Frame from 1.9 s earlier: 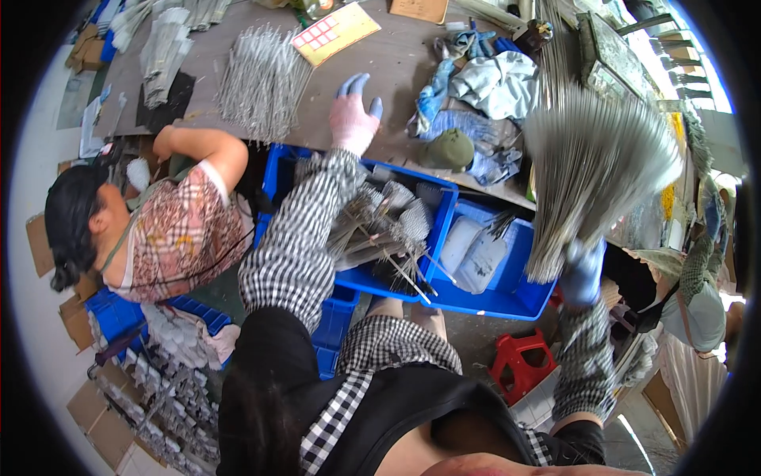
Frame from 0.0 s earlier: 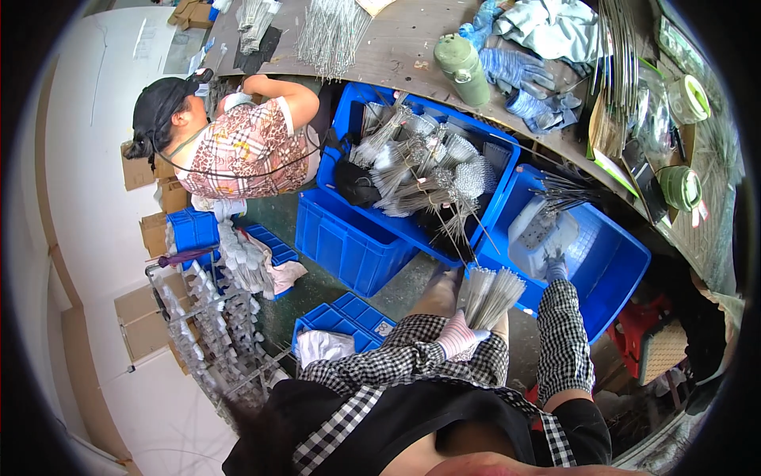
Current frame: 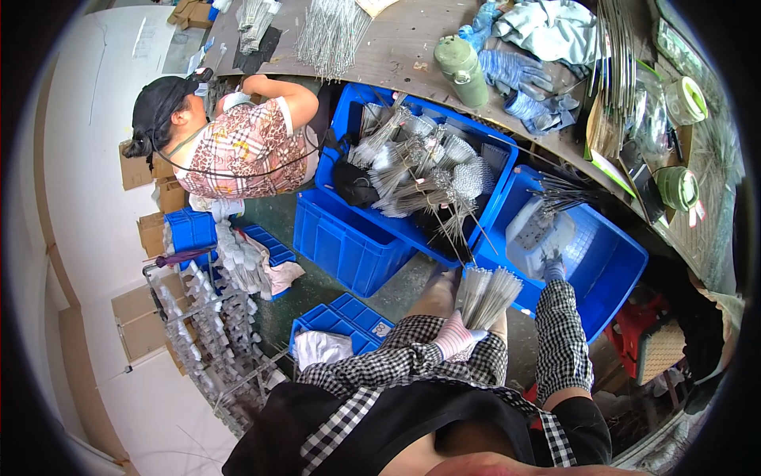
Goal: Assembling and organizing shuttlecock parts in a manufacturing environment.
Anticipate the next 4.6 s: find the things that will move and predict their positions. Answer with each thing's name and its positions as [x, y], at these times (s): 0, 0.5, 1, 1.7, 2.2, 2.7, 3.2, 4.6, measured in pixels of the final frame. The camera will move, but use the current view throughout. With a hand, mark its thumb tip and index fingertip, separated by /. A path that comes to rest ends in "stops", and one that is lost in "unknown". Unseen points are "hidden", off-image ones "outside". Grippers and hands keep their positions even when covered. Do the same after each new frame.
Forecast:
bundle of thin gray-white bristled wires: [484, 301] [434, 312] [394, 377] [308, 357] [282, 327] [237, 270] [195, 225] [200, 215]
translucent white plastic tub: [540, 239] [513, 256] [453, 303] [307, 361] [276, 324] [235, 265] [194, 217] [201, 213]
left hand: [484, 331]/[469, 310] [430, 347]/[425, 325] [365, 378]/[370, 341] [310, 365]/[309, 347] [285, 344]/[279, 333] [224, 306]/[220, 303] [197, 237]/[201, 240] [205, 179]/[209, 181]
right hand: [542, 258]/[549, 249] [525, 284]/[526, 277] [482, 340]/[488, 331] [334, 366]/[341, 357] [295, 309]/[298, 300] [240, 251]/[244, 241] [201, 206]/[206, 200] [203, 200]/[203, 202]

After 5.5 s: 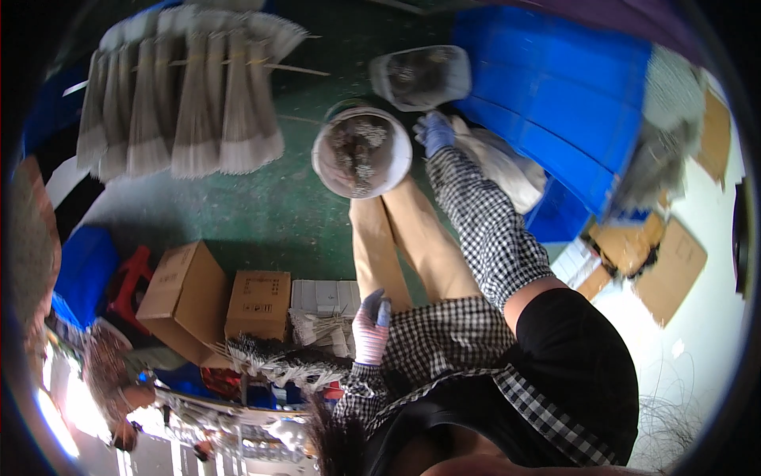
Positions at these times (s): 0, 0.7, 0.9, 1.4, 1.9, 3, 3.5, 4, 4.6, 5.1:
white cloth: [503, 167] [480, 174] [492, 195] [496, 308] [386, 408] [335, 358] [324, 405] [412, 276] [390, 111] [344, 159]
left hand: [388, 306]/[382, 293] [410, 299]/[407, 282] [443, 292]/[432, 264] [424, 316]/[427, 309] [343, 446]/[343, 445] [258, 401]/[251, 394] [231, 429]/[224, 427] [309, 293]/[294, 270] [378, 80]/[359, 39] [415, 162]/[423, 159]
right hand: [429, 114]/[426, 114] [514, 187]/[521, 177] [519, 242]/[521, 232] [519, 376]/[533, 375] [443, 422]/[442, 421] [467, 369]/[473, 346] [467, 420]/[475, 395] [554, 220]/[569, 186] [508, 83]/[515, 68] [428, 103]/[442, 110]

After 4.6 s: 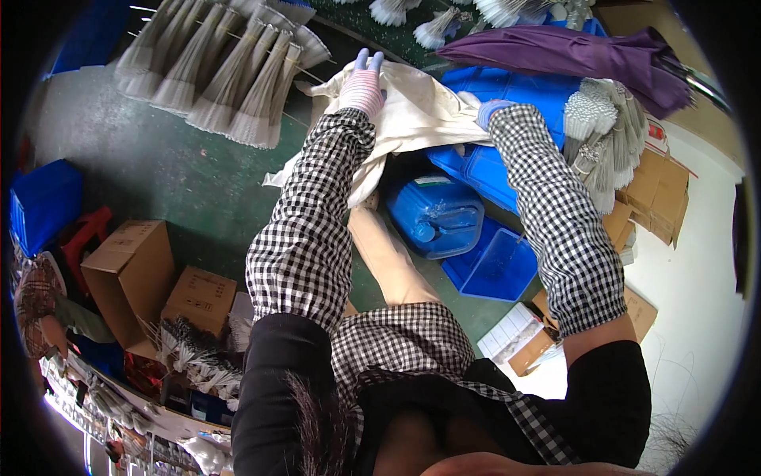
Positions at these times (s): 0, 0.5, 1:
white cloth: [404, 113] [354, 139] [370, 138]
left hand: [410, 82]/[409, 48] [408, 164]/[414, 165] [420, 172]/[420, 171]
right hand: [501, 118]/[509, 109] [440, 110]/[447, 121] [454, 86]/[462, 85]

